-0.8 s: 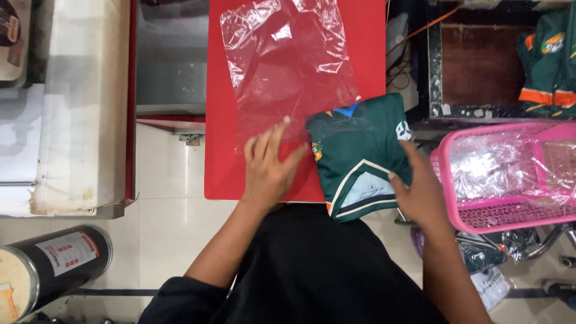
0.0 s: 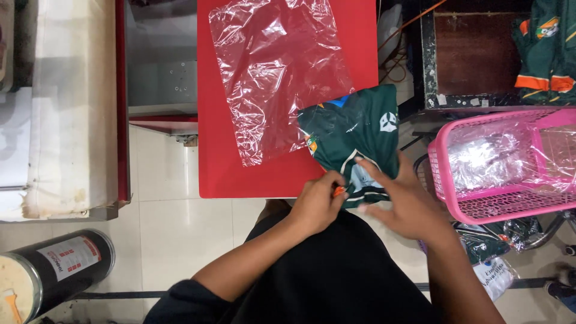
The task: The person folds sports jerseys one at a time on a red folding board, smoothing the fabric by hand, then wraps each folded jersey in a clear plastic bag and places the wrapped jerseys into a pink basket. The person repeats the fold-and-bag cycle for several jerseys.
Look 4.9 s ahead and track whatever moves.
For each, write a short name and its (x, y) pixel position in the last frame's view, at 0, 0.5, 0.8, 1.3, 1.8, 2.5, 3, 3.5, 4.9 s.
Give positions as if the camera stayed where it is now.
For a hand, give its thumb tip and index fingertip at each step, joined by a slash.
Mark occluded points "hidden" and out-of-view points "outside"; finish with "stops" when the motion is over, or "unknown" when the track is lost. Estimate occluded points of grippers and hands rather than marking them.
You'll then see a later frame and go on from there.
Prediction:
folded dark green jersey: (353, 144) (354, 136) (373, 171) (327, 210) (320, 130) (264, 31) (268, 37) (274, 34) (292, 45)
clear plastic bag: (279, 74) (280, 71) (279, 60) (282, 60) (276, 50) (272, 44) (278, 51) (278, 52) (301, 68)
left hand: (345, 193)/(341, 182) (280, 157)/(279, 150) (263, 144)/(271, 133) (263, 140)/(277, 120) (265, 142)/(289, 112) (287, 131)/(302, 99) (289, 140)/(305, 110) (284, 138)/(300, 110) (286, 151)/(276, 143)
right hand: (365, 210)/(362, 159) (368, 187)/(357, 154) (412, 213)/(393, 176) (395, 235)/(362, 208) (347, 164)/(334, 134) (265, 94)/(294, 40) (261, 69)/(264, 29) (268, 64)/(276, 24) (385, 131)/(362, 122)

